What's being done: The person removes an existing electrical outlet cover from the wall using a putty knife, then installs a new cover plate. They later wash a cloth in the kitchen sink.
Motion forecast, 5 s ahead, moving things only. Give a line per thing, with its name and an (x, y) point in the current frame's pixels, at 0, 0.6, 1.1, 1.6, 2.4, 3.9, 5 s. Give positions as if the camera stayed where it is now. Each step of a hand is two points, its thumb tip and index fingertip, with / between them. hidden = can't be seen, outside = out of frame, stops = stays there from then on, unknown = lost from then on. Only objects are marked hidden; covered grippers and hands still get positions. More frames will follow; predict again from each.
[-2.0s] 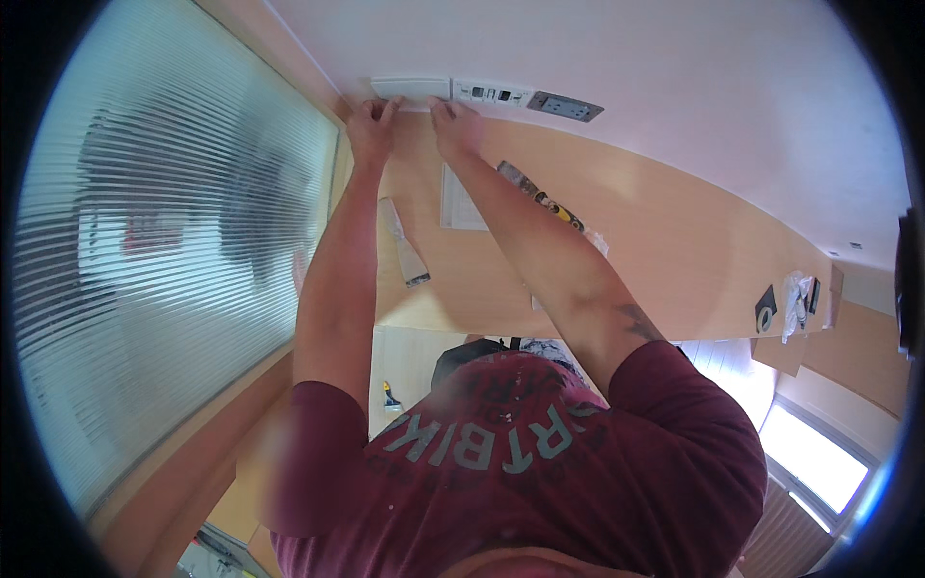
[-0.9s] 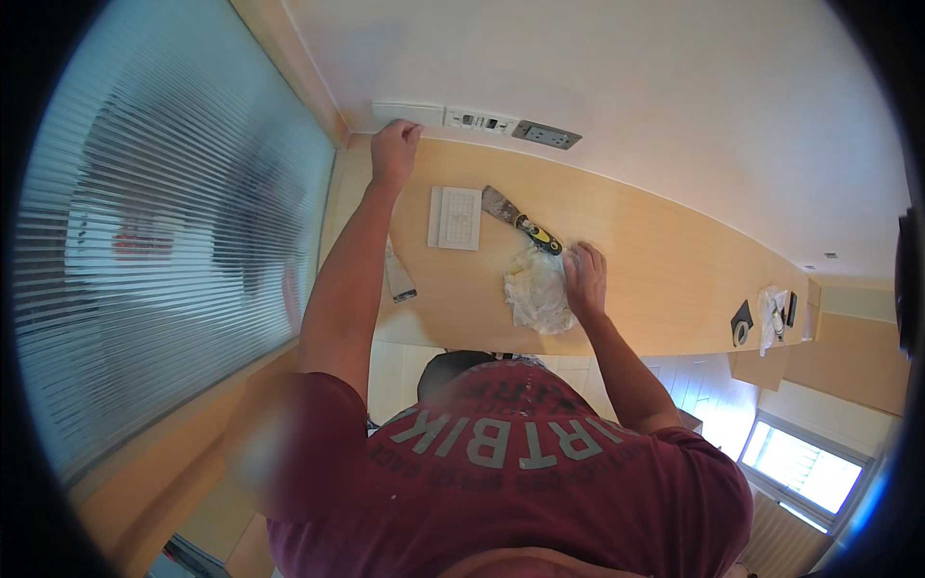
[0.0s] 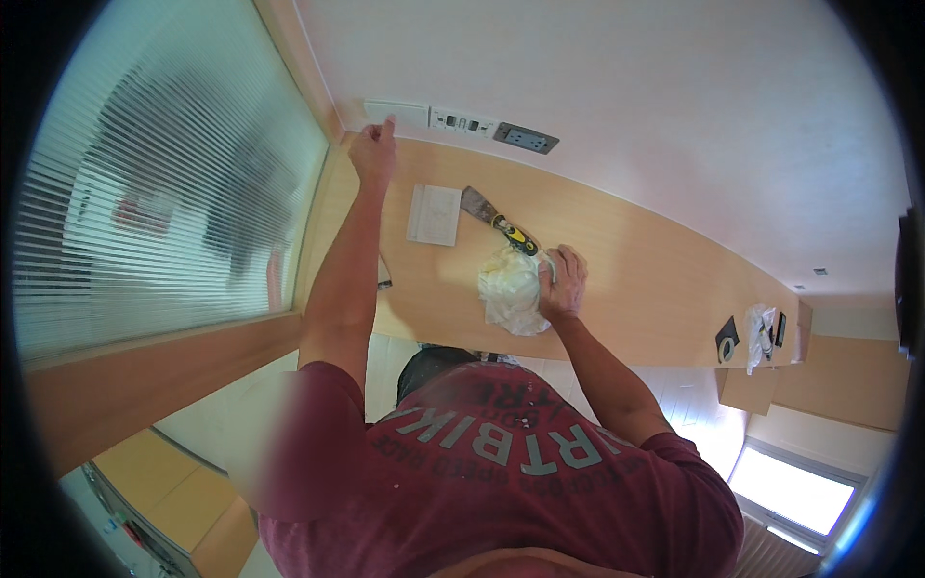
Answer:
white blank cover plate: (435, 215) (435, 215) (435, 215) (435, 215) (433, 209) (444, 190) (459, 137)
left hand: (392, 122)/(388, 137) (409, 115)/(366, 117) (380, 105)/(382, 118) (412, 128)/(402, 136) (432, 224)/(407, 208) (429, 201)/(425, 208) (436, 133)/(428, 132)
right hand: (543, 269)/(553, 253) (542, 268)/(551, 252) (541, 267)/(549, 250) (541, 266)/(549, 253) (541, 260)/(550, 249) (493, 199)/(479, 204) (484, 148)/(490, 151)

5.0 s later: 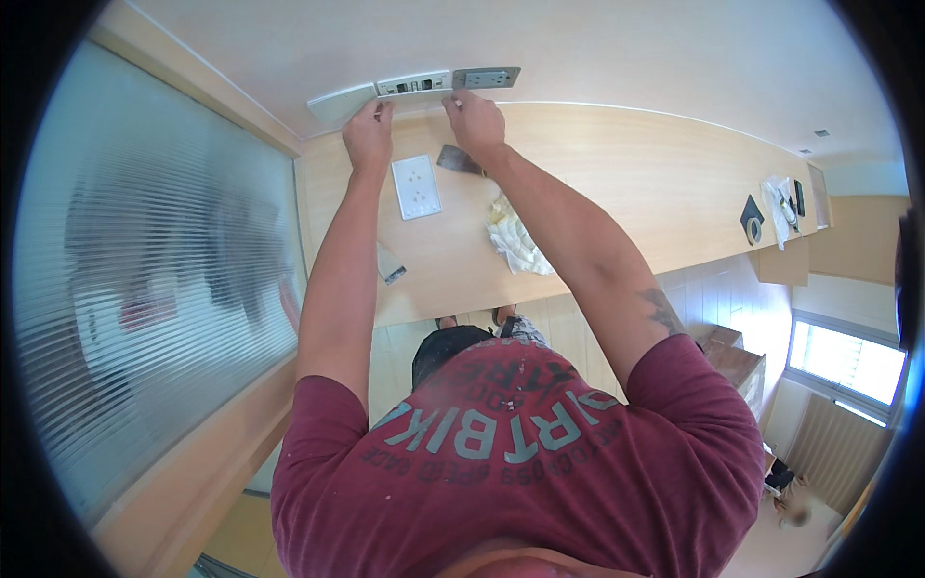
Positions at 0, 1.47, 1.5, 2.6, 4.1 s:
left hand: (392, 105)/(384, 107) (391, 106)/(383, 112) (391, 105)/(382, 112) (406, 116)/(405, 124) (387, 121)/(380, 112)

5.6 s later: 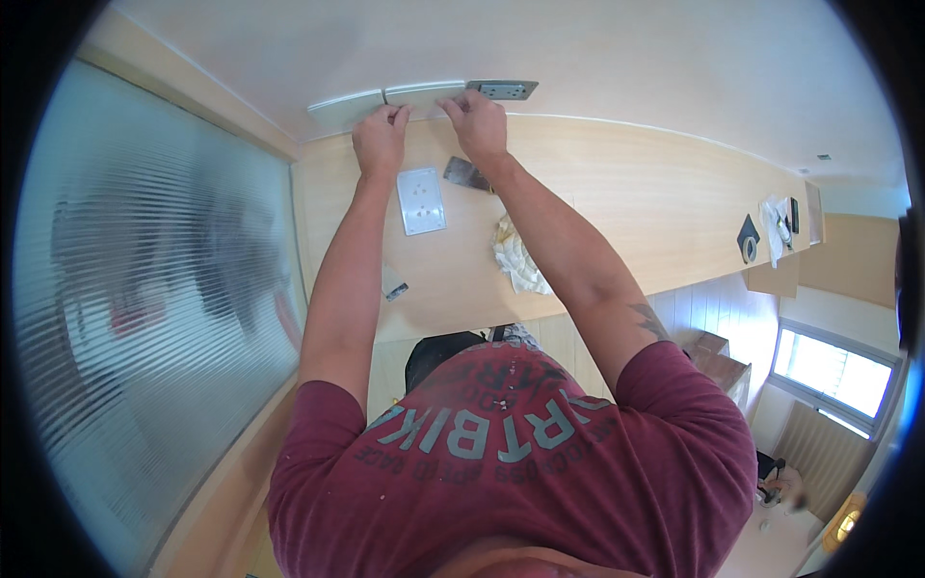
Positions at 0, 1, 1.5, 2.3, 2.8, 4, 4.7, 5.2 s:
left hand: (410, 108)/(398, 114) (419, 116)/(420, 118) (426, 97)/(429, 106) (429, 99)/(430, 103) (405, 87)/(395, 98) (418, 135)/(420, 142) (344, 147)/(332, 145) (406, 148)/(390, 134)
right hand: (441, 103)/(458, 109) (439, 105)/(441, 128) (519, 203)/(524, 214) (549, 245)/(562, 236) (536, 235)/(550, 225) (541, 274)/(559, 247) stops

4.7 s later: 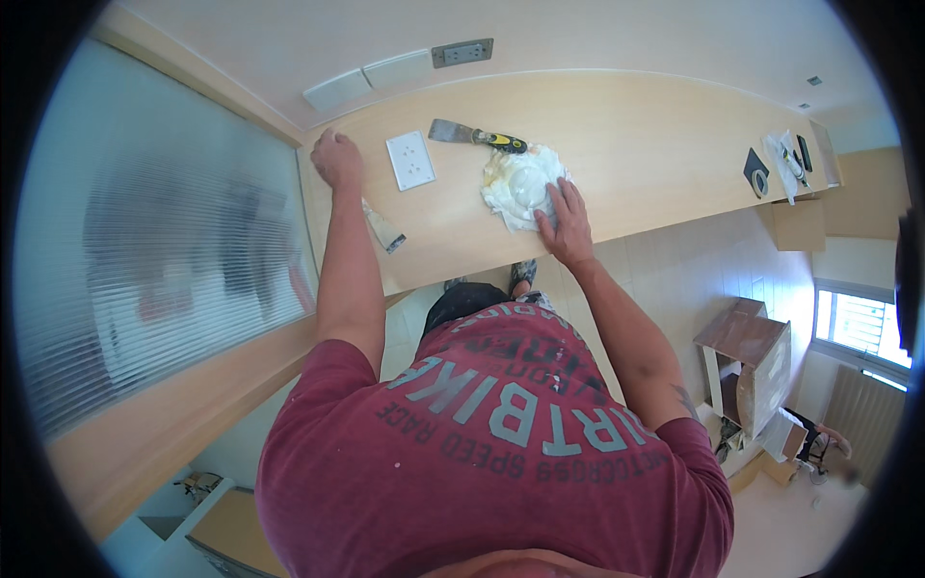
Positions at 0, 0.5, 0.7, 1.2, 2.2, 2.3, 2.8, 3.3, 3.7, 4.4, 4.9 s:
white outlet faceplate with socket holes: (410, 160) (410, 160) (410, 160) (410, 160) (403, 177) (405, 175) (401, 177) (401, 177) (401, 177) hidden hidden
putty knife with yellow and black handle: (478, 136) (478, 136) (478, 136) (478, 136) (478, 136) (478, 136) (472, 163) (468, 184) (468, 184) hidden hidden
stained white cloth: (523, 186) (523, 186) (523, 186) (523, 186) (523, 186) (523, 186) (576, 192) (430, 330) (371, 445) (353, 519) outside
left hand: (342, 131)/(332, 133) (395, 123)/(382, 116) (373, 151)/(351, 143) (392, 210)/(380, 183) (403, 204)/(383, 179) (399, 204)/(381, 179) (479, 180)/(482, 157) (412, 331)/(411, 297) (364, 462)/(348, 439) (366, 538)/(345, 523) outside
right hand: (540, 213)/(552, 185) (542, 213)/(553, 185) (526, 184)/(537, 154) (514, 167)/(513, 143) (613, 124)/(570, 124) (590, 129)/(566, 141) (599, 195)/(589, 190) (428, 307)/(412, 303) (349, 428)/(351, 422) (290, 453)/(310, 456) (259, 479)/(273, 475)

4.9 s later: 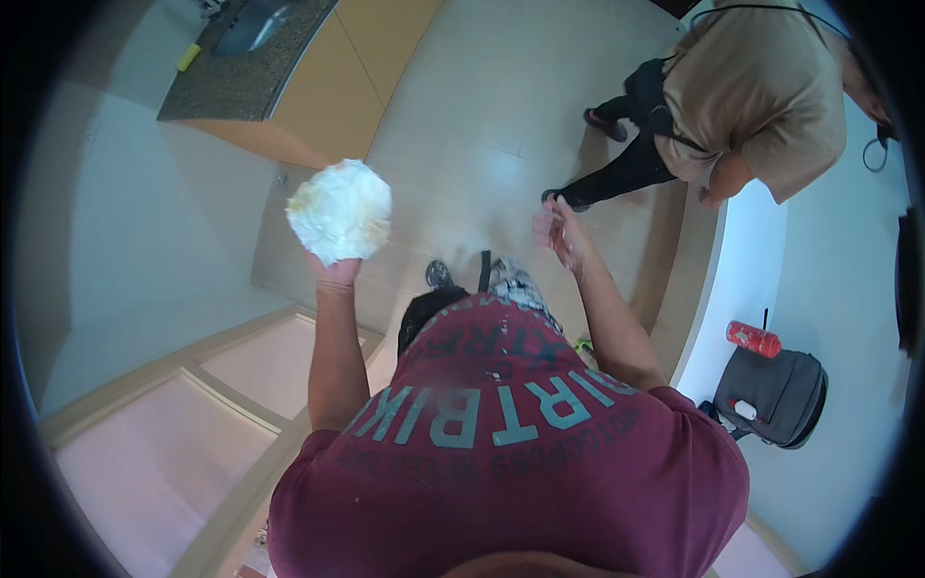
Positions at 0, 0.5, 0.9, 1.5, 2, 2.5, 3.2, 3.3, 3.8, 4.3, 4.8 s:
stained white cloth: (340, 212) (314, 210) (304, 154) (307, 101) (322, 114) (330, 99) (328, 113) (320, 106) (317, 108) (325, 109) (316, 110)
left hand: (298, 214)/(327, 182) (275, 223)/(290, 184) (264, 171)/(278, 138) (272, 110)/(287, 87) (319, 98)/(327, 102) (325, 90)/(333, 92) (311, 111)/(315, 109) (322, 104)/(327, 100) (317, 107)/(322, 102) (302, 98)/(308, 99) (311, 108)/(315, 109)
right hand: (561, 198)/(542, 206) (388, 62)/(375, 71) (222, 66)/(224, 61) (286, 76)/(288, 77) (313, 120)/(314, 111) (317, 83)/(325, 97) (316, 96)/(317, 100) (312, 91)/(311, 95) (313, 99)/(315, 109) (326, 92)/(324, 95) (319, 100)/(322, 105)

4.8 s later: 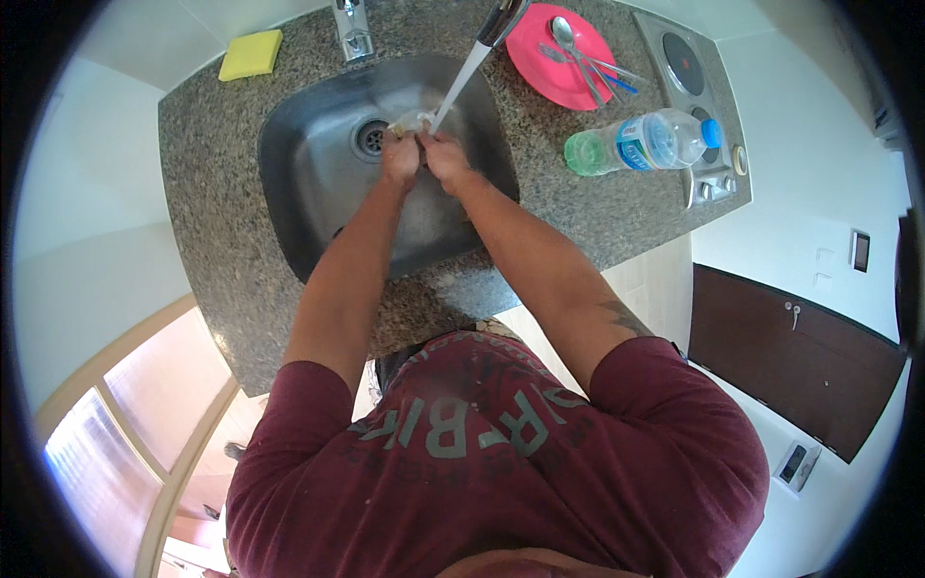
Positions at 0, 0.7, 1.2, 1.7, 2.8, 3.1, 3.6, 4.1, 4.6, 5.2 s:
stained white cloth: (413, 127) (421, 133) (427, 138) (420, 147) (433, 159) (421, 143) (407, 151) (418, 155) (420, 153) (419, 161)
left hand: (410, 130)/(413, 130) (415, 122)/(439, 129) (392, 121)/(423, 128) (421, 135)/(433, 136) (416, 142)/(430, 143) (401, 126)/(417, 126) (387, 125)/(398, 122) (409, 139)/(397, 145) (418, 133)/(427, 138) (415, 124)/(420, 132)
right hand: (423, 134)/(423, 133) (434, 125)/(423, 138) (423, 124)/(407, 145) (429, 106)/(417, 124) (412, 121)/(407, 136) (411, 113)/(414, 124) (423, 116)/(404, 124) (436, 116)/(433, 130) (427, 122)/(415, 131) (418, 136)/(411, 147)

